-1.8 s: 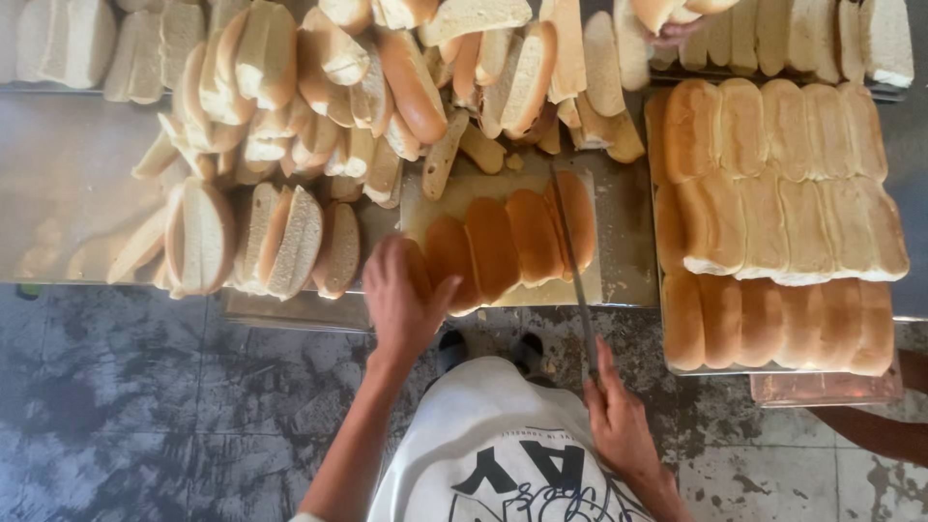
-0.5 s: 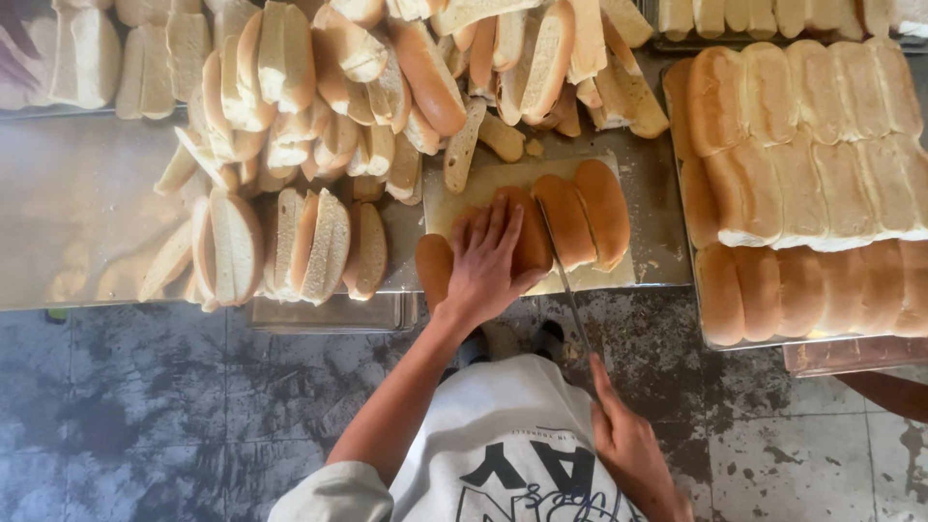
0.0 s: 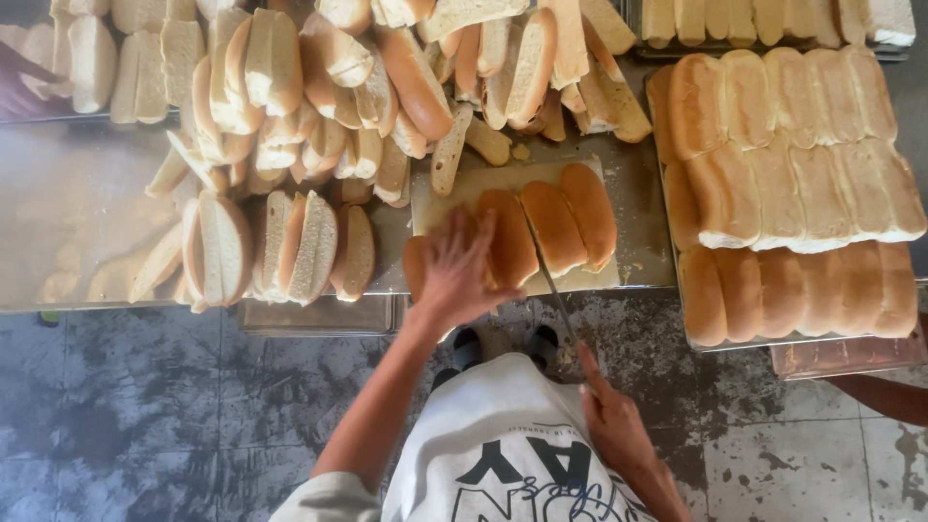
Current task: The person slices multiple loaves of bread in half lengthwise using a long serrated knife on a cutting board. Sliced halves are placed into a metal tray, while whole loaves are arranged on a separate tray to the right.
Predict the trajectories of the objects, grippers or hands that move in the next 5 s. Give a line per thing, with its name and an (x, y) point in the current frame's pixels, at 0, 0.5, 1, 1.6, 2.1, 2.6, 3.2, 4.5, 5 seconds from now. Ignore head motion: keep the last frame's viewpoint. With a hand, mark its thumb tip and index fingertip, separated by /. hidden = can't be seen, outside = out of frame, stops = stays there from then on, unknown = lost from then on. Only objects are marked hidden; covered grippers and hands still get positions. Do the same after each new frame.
long serrated knife: (552, 284) (568, 256) (551, 237) (553, 298) (548, 295) (548, 262) (510, 243) (548, 298) (512, 290)
golden bread roll: (419, 265) (494, 280) (501, 277) (510, 272) (506, 260) (502, 255) (502, 250) (490, 256) (490, 250)
golden bread roll: (461, 249) (557, 232) (554, 232) (526, 220) stops
golden bread roll: (508, 236) (576, 197) stops
left hand: (520, 301)/(488, 205) (547, 285)/(513, 208) (551, 276)/(515, 210) (529, 288)/(485, 227) (536, 283)/(486, 229) (508, 282)/(473, 221) (525, 286)/(475, 215) (511, 307)/(445, 240) (508, 305)/(445, 229)
right hand: (583, 388)/(586, 339) (610, 365)/(607, 323) (588, 328)/(585, 283) (603, 409)/(597, 356) (588, 377)/(581, 332) (603, 359)/(595, 315) (559, 325)/(550, 278) (620, 406)/(609, 359) (572, 372)/(556, 326)

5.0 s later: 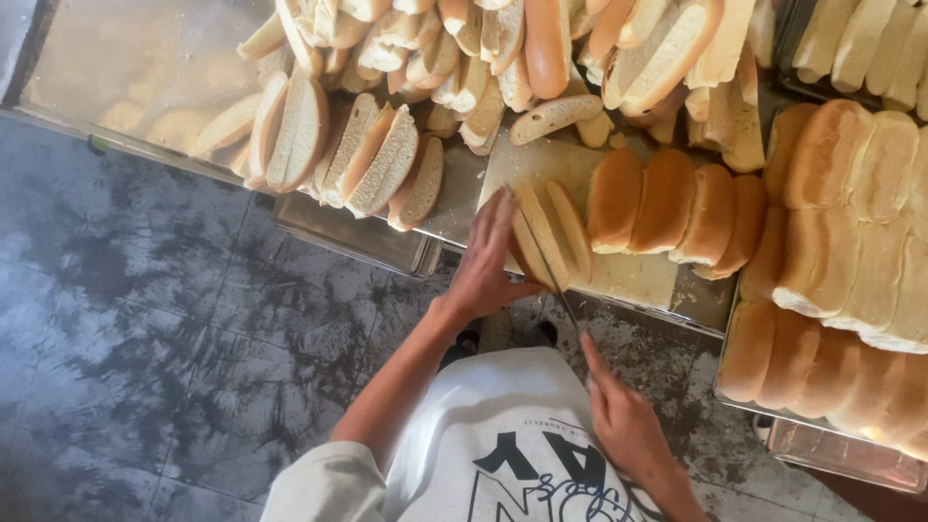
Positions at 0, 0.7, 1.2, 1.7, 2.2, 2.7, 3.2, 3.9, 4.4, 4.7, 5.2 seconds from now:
long serrated knife: (554, 283) (668, 281) (754, 280) (710, 268) (681, 256) (605, 292) (602, 296) (593, 315) (572, 305) (564, 285) (748, 327)
golden bread roll: (548, 235) (550, 241) outside hidden hidden hidden hidden hidden hidden hidden hidden
golden bread roll: (615, 200) (615, 200) (615, 200) (633, 197) (576, 232) (608, 243) (601, 244) (569, 248) (564, 256) (568, 248) (678, 238)
left hand: (545, 297)/(510, 198) (510, 245)/(555, 225) (576, 21)/outside (623, 187)/(588, 148) (535, 239)/(511, 238) (584, 289)/(567, 191) (590, 294)/(574, 198) (557, 301)/(528, 216) (559, 303)/(573, 221) (547, 299)/(576, 226) (656, 257)/(676, 213)
right hand: (587, 382)/(586, 332) (643, 440)/(647, 401) (694, 401)/(737, 370) (665, 385)/(701, 350) (672, 379)/(695, 337) (625, 412)/(634, 359) (614, 391)/(622, 339) (609, 416)/(622, 367) (589, 403)/(595, 351) (585, 387)/(590, 340) (702, 440)/(742, 417)

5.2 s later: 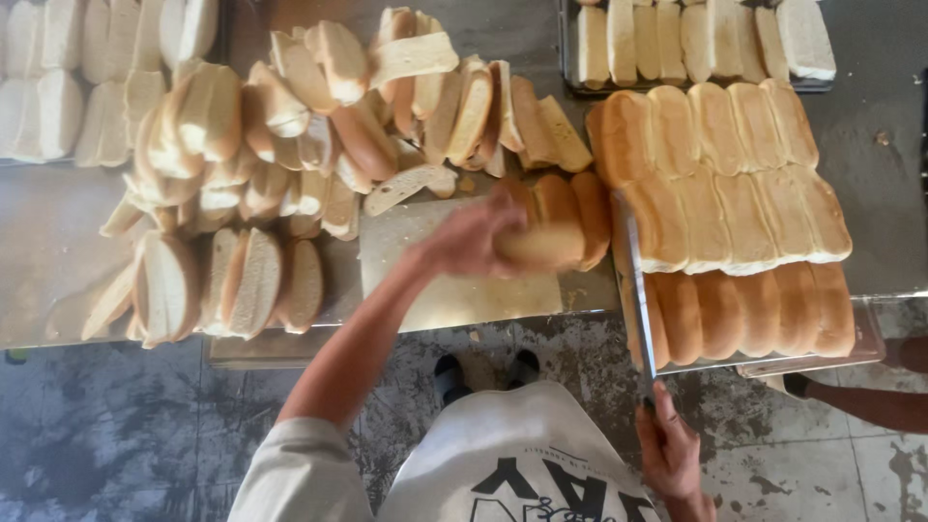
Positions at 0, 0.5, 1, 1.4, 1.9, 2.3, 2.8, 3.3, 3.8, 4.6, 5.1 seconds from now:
long serrated knife: (639, 297) (646, 252) (557, 249) (512, 299) (474, 256) (471, 252) (488, 283) (438, 278) (450, 290) (654, 296) (682, 256)
golden bread roll: (539, 246) (571, 76) (571, 76) (571, 76) (571, 76) (571, 76) (571, 76) (571, 76) (571, 76) hidden hidden
golden bread roll: (515, 203) (508, 220) (444, 267) (470, 267) (471, 267) (469, 260) (470, 265) (442, 278) (449, 288) (540, 119) (535, 60)
left hand: (521, 272)/(527, 227) (520, 199)/(474, 172) (422, 285)/(403, 289) (483, 307)/(440, 266) (490, 312)/(444, 234) (492, 311)/(443, 233) (486, 312)/(446, 226) (460, 329)/(403, 256) (464, 337)/(451, 266) (537, 168)/(511, 120) (555, 185)/(510, 160)
right hand: (644, 416)/(662, 382) (653, 369)/(673, 328) (593, 373)/(599, 328) (560, 413)/(561, 365) (519, 353)/(514, 306) (514, 341)/(509, 297) (534, 375)/(528, 329) (485, 364)/(476, 314) (497, 378)/(488, 335) (647, 418)/(670, 379) (672, 380)/(697, 340)

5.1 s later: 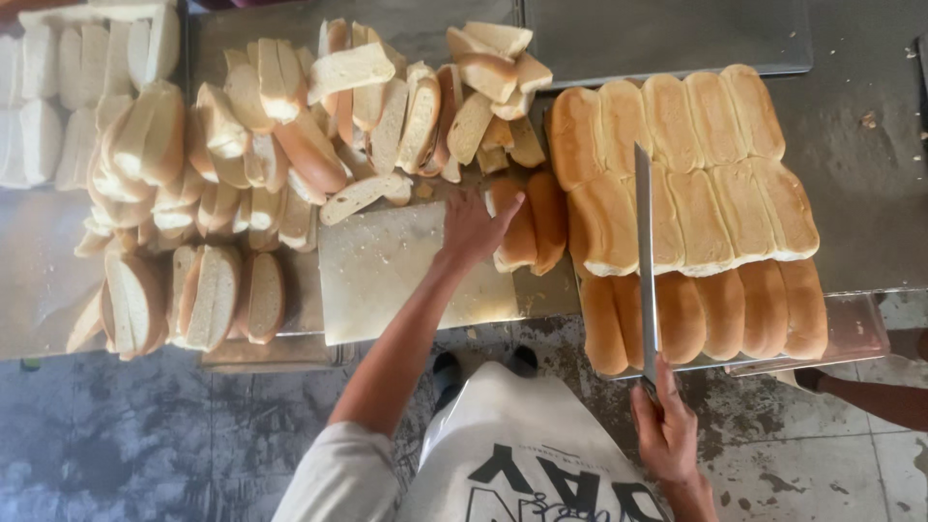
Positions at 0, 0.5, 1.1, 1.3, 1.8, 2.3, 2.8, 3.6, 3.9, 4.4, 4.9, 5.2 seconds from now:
long serrated knife: (647, 268) (531, 259) (465, 319) (421, 249) (436, 275) (471, 336) (430, 346) (562, 352) (610, 318) (682, 240) (545, 239) (486, 302)
golden bread roll: (510, 223) (404, 263) (432, 289) (430, 288) (432, 285) (420, 295) (405, 311) (458, 284) (489, 131) (451, 52) stops
golden bread roll: (547, 222) (547, 222) (547, 222) (547, 222) (547, 222) (547, 222) (547, 222) (547, 222) (547, 222) (547, 222) (472, 271) (448, 282)
left hand: (520, 198)/(475, 175) (396, 281)/(370, 265) (449, 328)/(404, 254) (452, 330)/(403, 255) (454, 331)/(404, 254) (433, 345)/(381, 277) (427, 354)/(385, 280) (442, 326)/(467, 272) (494, 179)/(476, 128) (525, 183)/(492, 164) (479, 256)/(443, 234) (462, 302)/(411, 241)
right hand: (639, 396)/(663, 355) (565, 387)/(572, 344) (507, 429)/(504, 377) (469, 351)/(468, 305) (475, 366)/(474, 323) (520, 457)/(516, 410) (469, 439)/(462, 386) (567, 468)/(578, 431) (596, 435)/(621, 398) (661, 374)/(688, 331) (582, 372)/(588, 324) (541, 411)/(536, 361)

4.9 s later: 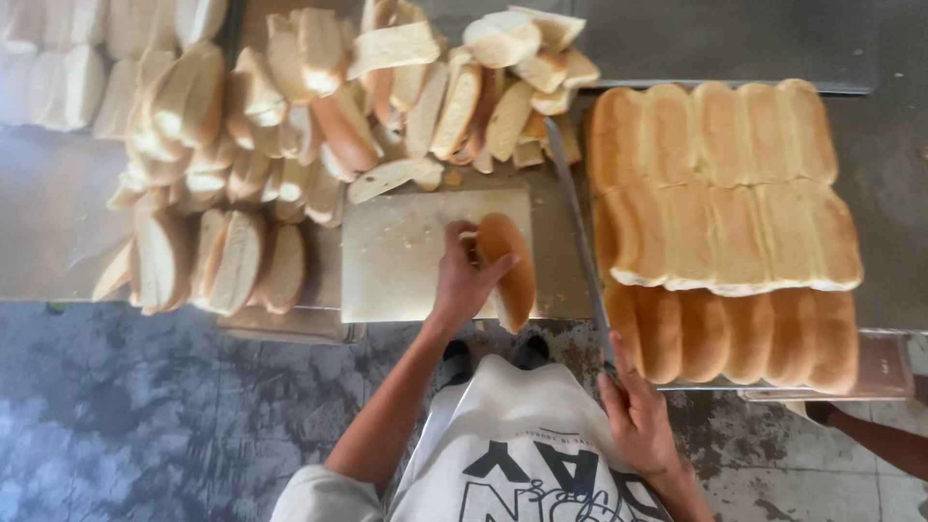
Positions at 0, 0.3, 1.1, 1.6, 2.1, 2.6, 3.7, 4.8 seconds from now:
long serrated knife: (583, 244) (516, 301) (499, 280) (488, 261) (503, 309) (472, 292) (661, 260) (811, 211)
golden bread roll: (506, 270) (482, 277) (484, 280) (483, 276) (460, 282) (456, 284) (553, 214) hidden
row of joined bread rolls: (732, 235) (732, 235) (732, 235) (732, 235) (732, 235) (732, 235) (732, 235) (710, 244)
left hand: (514, 255)/(479, 228) (491, 298)/(446, 231) (497, 307)/(452, 237) (507, 316)/(453, 232) (474, 330)/(424, 247) (472, 332)/(427, 247) (532, 250)/(534, 191) (594, 311)/(647, 211)
right hand: (606, 382)/(618, 335) (561, 417)/(560, 366) (540, 384)/(535, 333) (530, 362)/(528, 315) (554, 432)/(550, 380) (519, 398)/(511, 346) (641, 389)/(667, 355) (849, 312)/(881, 259)

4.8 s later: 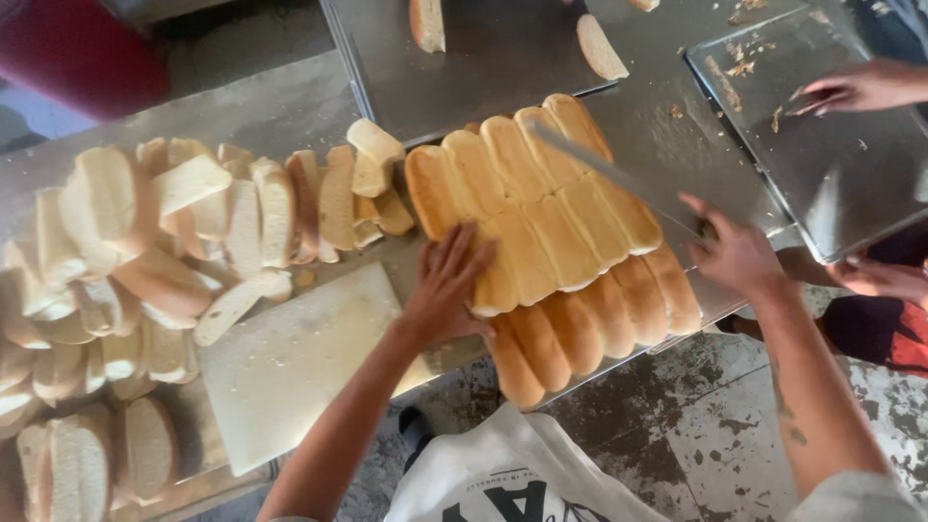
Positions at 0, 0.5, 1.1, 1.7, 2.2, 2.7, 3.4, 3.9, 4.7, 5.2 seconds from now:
long serrated knife: (624, 181) (576, 196) (629, 183) (710, 263) (387, 267) (419, 366) (449, 387) (369, 379) (395, 332) (328, 327)
row of joined bread rolls: (558, 244) (556, 279) (582, 271) (668, 207) (337, 370) (326, 371) (342, 362) (327, 370) (347, 355) (341, 353)
row of joined bread rolls: (510, 162) (536, 180) (553, 195) stops
left hand: (492, 345)/(491, 241) (511, 336)/(496, 244) (497, 316)/(496, 251) (636, 338)/(609, 262) (270, 452)/(261, 415) (363, 391)/(294, 346) (367, 387)/(307, 336) (351, 401)/(285, 350) (367, 413)/(291, 350) (364, 394)/(294, 351)
right hand: (689, 249)/(687, 199) (665, 255)/(626, 207) (687, 260)/(653, 230) (778, 219)/(747, 194) (446, 372)/(437, 352) (485, 466)/(470, 414) (515, 493)/(503, 448) (432, 476)/(417, 425) (464, 431)/(450, 390) (416, 409)/(397, 365)

